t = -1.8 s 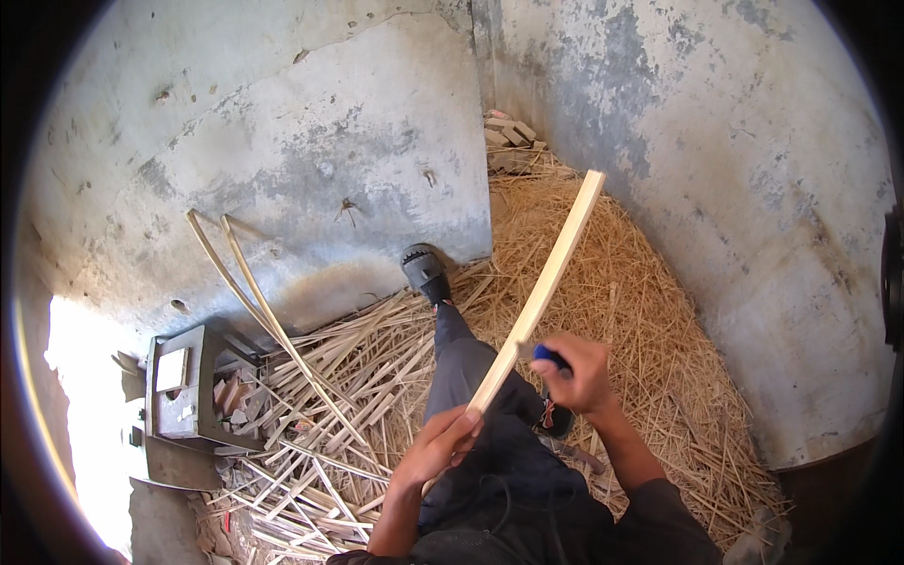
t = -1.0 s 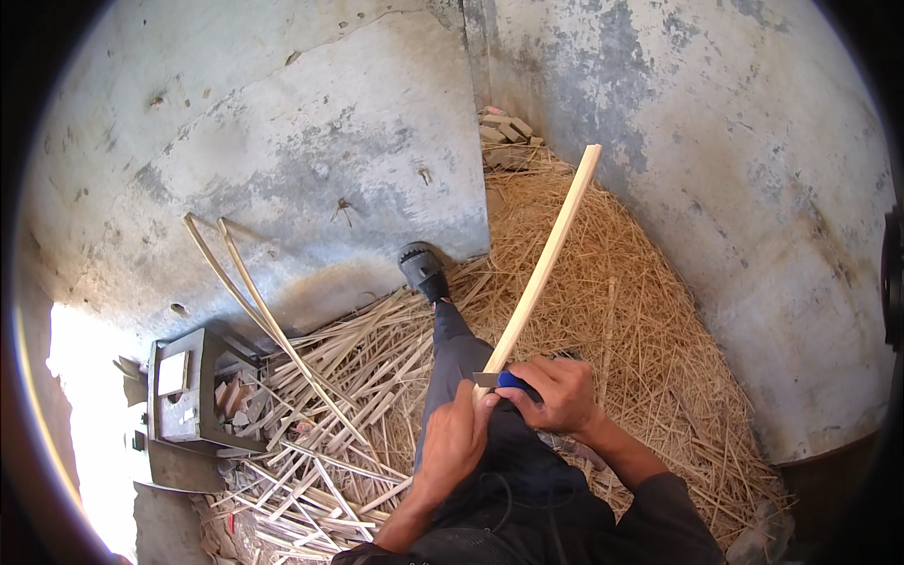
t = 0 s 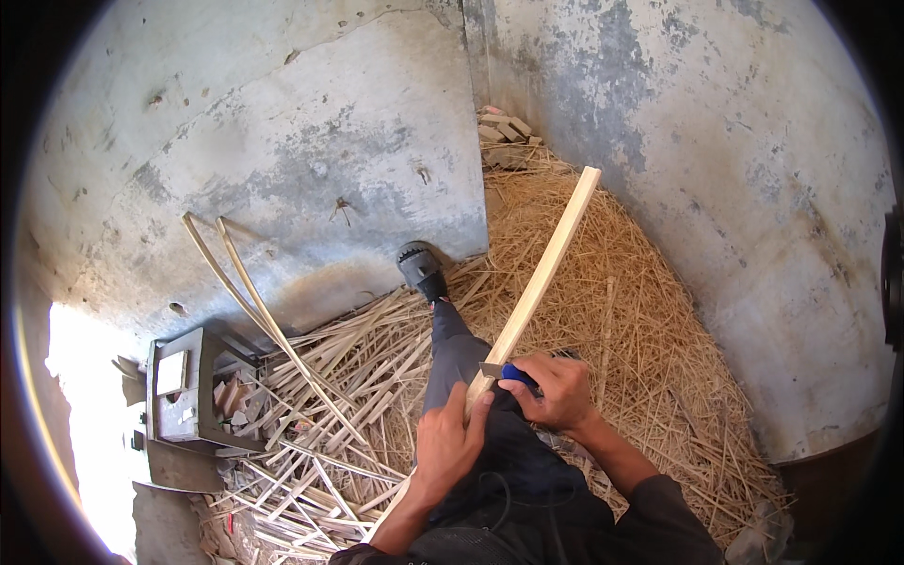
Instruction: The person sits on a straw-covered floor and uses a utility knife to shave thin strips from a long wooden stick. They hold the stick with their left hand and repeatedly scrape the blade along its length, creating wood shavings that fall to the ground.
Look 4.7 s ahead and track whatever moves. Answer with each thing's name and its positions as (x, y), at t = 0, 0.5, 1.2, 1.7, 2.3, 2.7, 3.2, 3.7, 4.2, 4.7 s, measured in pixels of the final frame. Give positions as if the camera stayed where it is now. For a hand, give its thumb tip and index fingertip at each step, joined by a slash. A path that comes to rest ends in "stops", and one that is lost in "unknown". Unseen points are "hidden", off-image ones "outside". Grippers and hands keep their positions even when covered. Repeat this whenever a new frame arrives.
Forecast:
long pale wooden stick: (514, 328) (506, 353) (471, 360) (491, 345) (485, 326) (554, 305) (559, 306) (392, 337) (392, 212) (426, 156)
blue utility knife: (513, 374) (559, 322) (589, 281) (574, 310) (635, 284) (591, 313) (589, 311) (647, 333) (572, 377) (598, 346)
left hand: (487, 396)/(469, 404) (474, 419)/(456, 430) (449, 416)/(432, 423) (466, 410)/(449, 418) (456, 405)/(445, 417) (491, 396)/(505, 425) (487, 392)/(497, 424) (420, 353)/(412, 324) (444, 303)/(442, 249) (442, 333)/(413, 279)
right hand: (500, 382)/(514, 367) (542, 326)/(554, 313) (570, 278)/(570, 265) (546, 313)/(540, 313) (614, 278)/(612, 266) (555, 314)/(546, 290) (553, 315)/(546, 299) (614, 316)/(624, 293) (531, 380)/(537, 364) (560, 333)/(570, 318)

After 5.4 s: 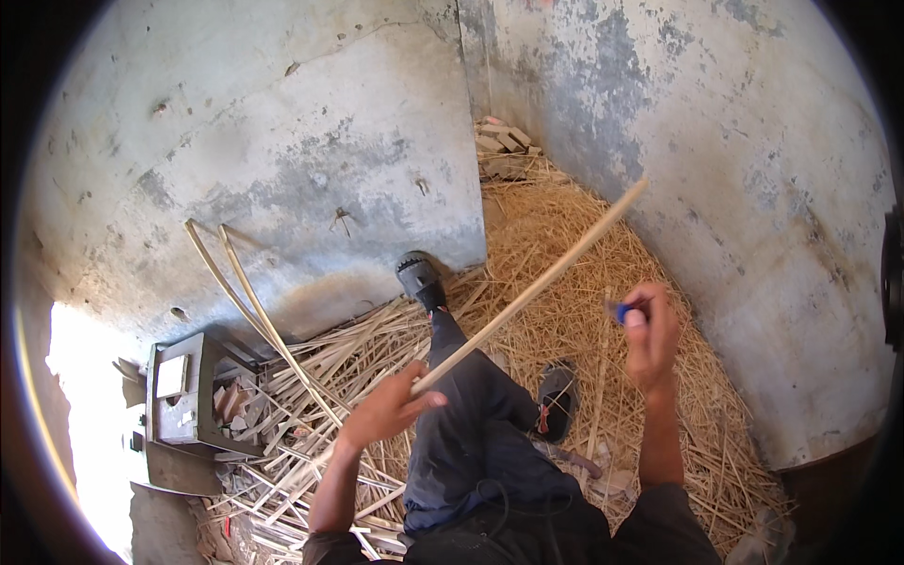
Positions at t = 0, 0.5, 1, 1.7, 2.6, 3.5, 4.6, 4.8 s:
long pale wooden stick: (516, 307) (546, 297) (539, 315) (526, 324) (518, 330) (518, 355) (505, 377) (502, 341)
blue utility knife: (626, 311) (521, 371) (520, 378) (527, 366) (508, 384) (576, 326) (633, 258) (591, 299)
left hand: (442, 395)/(426, 383) (473, 393)/(488, 393) (487, 394)/(483, 396) (480, 395)/(475, 401) (476, 407)/(465, 408) (475, 427)/(466, 433) (447, 452)/(439, 459) (448, 428)/(452, 445)
right hand: (623, 318)/(623, 306) (511, 383)/(523, 360) (511, 389)/(522, 365) (511, 377)/(529, 359) (498, 393)/(508, 373) (563, 329)/(569, 320) (620, 249)/(619, 254) (581, 296)/(580, 294)

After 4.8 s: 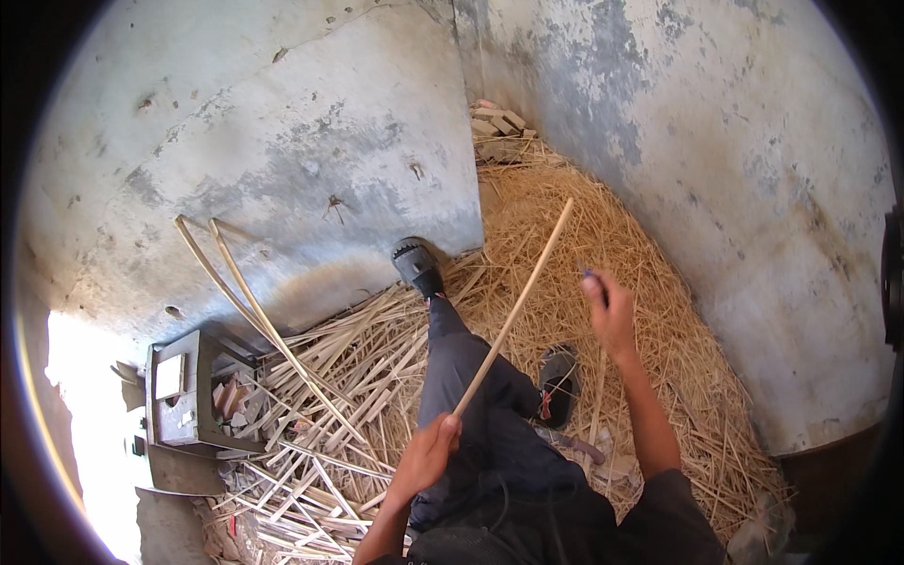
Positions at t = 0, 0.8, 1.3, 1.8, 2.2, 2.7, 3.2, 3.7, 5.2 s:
long pale wooden stick: (506, 328) (518, 316) (505, 328) (516, 320) (517, 319) (517, 323) (521, 346) (498, 350) (528, 298)
blue utility knife: (596, 284) (526, 348) (607, 277) (511, 374) (516, 372) (516, 372) (587, 302) (642, 214) (518, 360)
left hand: (452, 418)/(456, 435) (474, 405)/(463, 406) (455, 427)/(448, 431) (478, 401)/(464, 399) (481, 404)/(466, 404) (472, 416)/(457, 414) (466, 447)/(452, 443) (439, 448)/(440, 452) (470, 408)/(463, 415)
right hand: (586, 280)/(584, 279) (519, 351)/(529, 333) (596, 275)/(597, 273) (501, 384)/(512, 366) (504, 382)/(516, 363) (505, 383)/(519, 362) (574, 305)/(584, 292) (632, 207)/(634, 208) (508, 371)/(522, 353)

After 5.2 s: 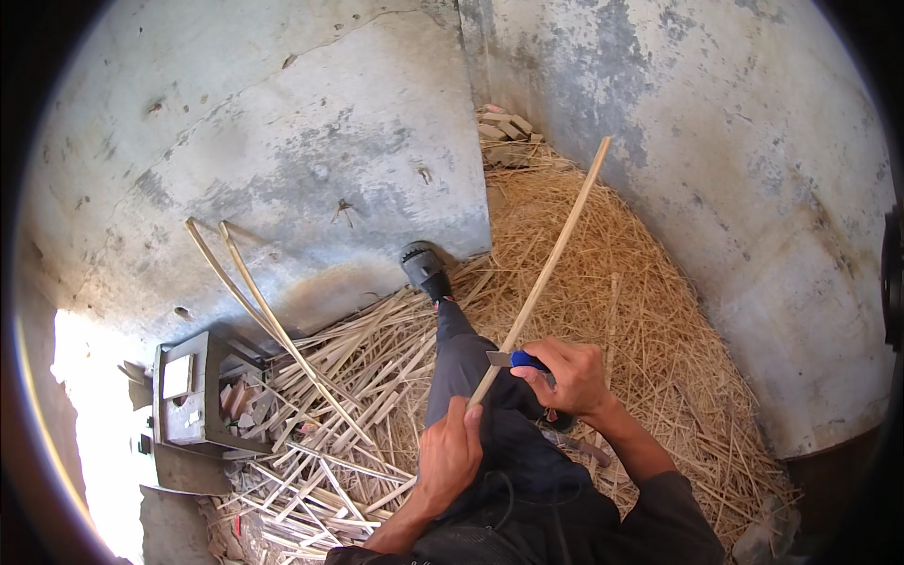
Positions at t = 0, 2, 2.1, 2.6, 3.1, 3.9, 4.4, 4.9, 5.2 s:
long pale wooden stick: (533, 299) (537, 298) (537, 298) (530, 309) (520, 360) (529, 287) (530, 312) (532, 332) (530, 347)
blue utility knife: (523, 360) (523, 368) (524, 366) (539, 348) (616, 249) (522, 357) (523, 373) (570, 327) (608, 267)
left hand: (476, 408)/(469, 415) (486, 410)/(479, 410) (486, 410)/(478, 411) (480, 420)/(472, 424) (460, 463)/(454, 466) (466, 407)/(478, 427) (490, 415)/(473, 414) (483, 429)/(469, 433) (474, 448)/(461, 450)
right hand: (512, 371)/(526, 354) (512, 380)/(524, 360) (514, 378)/(526, 358) (526, 360)/(539, 342) (606, 245)/(609, 244) (511, 368)/(522, 351) (511, 385)/(522, 366) (558, 330)/(566, 316) (597, 266)/(597, 261)

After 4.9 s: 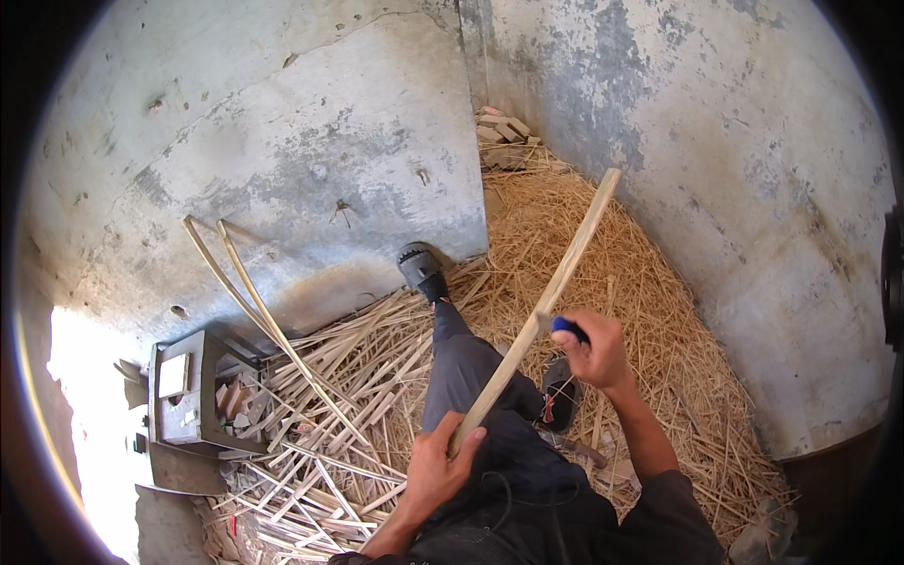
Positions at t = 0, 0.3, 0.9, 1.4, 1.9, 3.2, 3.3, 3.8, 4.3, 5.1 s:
long pale wooden stick: (528, 332) (526, 348) (524, 304) (527, 306) (523, 350) (534, 300) (534, 301) (523, 309) (515, 342) (475, 353)
blue utility knife: (566, 328) (604, 268) (545, 341) (526, 355) (621, 245) (523, 358) (525, 355) (524, 348) (562, 302) (650, 293)
left hand: (480, 429)/(466, 433) (471, 448)/(458, 450) (463, 417)/(470, 435) (479, 411)/(471, 417) (466, 445)/(454, 451) (468, 420)/(465, 430) (466, 421)/(463, 430) (458, 426)/(454, 435) (451, 447)/(447, 454) (434, 414)/(454, 444)
right hand: (555, 330)/(563, 316) (594, 267)/(594, 263) (534, 347)/(542, 334) (514, 366)/(526, 349) (613, 244)/(612, 248) (512, 368)/(527, 351) (512, 366)/(527, 349) (511, 359)/(526, 345) (549, 303)/(559, 297) (640, 296)/(648, 295)

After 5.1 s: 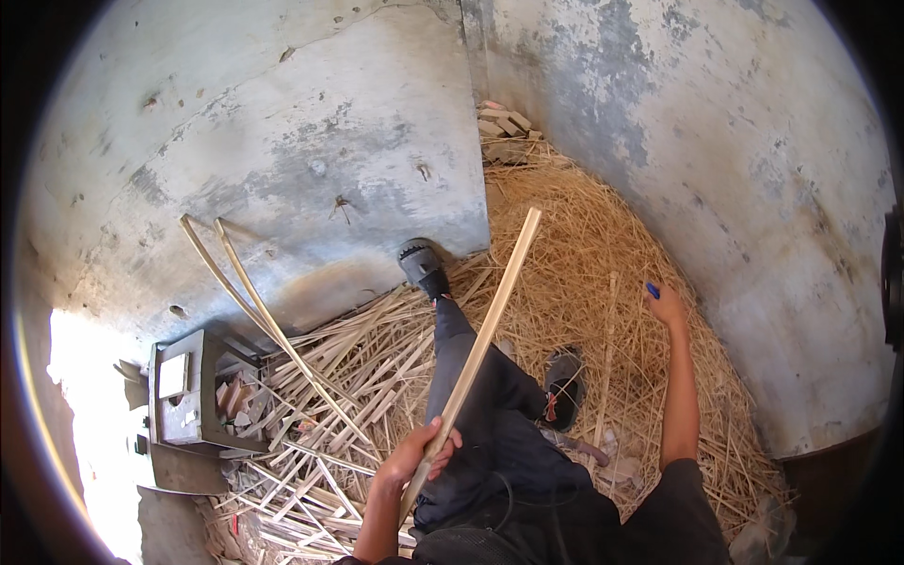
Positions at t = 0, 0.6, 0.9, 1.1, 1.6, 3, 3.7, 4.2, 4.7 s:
long pale wooden stick: (477, 353) (527, 328) (542, 317) (543, 309) (537, 276) (548, 300) (538, 285) (530, 291) (530, 306)
blue utility knife: (653, 291) (566, 296) (587, 287) (590, 282) (534, 371) (567, 330) (522, 377) (516, 377) (553, 327)
left hand: (436, 415)/(457, 445) (484, 383)/(512, 410) (484, 418)/(499, 423) (478, 415)/(490, 432) (475, 403)/(497, 430) (479, 428)/(486, 448) (493, 415)/(473, 416) (485, 422)/(467, 424) (478, 441)/(463, 443)
right hand: (643, 295)/(650, 293) (536, 298)/(526, 299) (556, 283)/(546, 287) (570, 279)/(559, 289) (521, 382)/(531, 361) (550, 338)/(558, 324) (512, 387)/(522, 366) (506, 387)/(520, 368) (555, 328)/(563, 319)

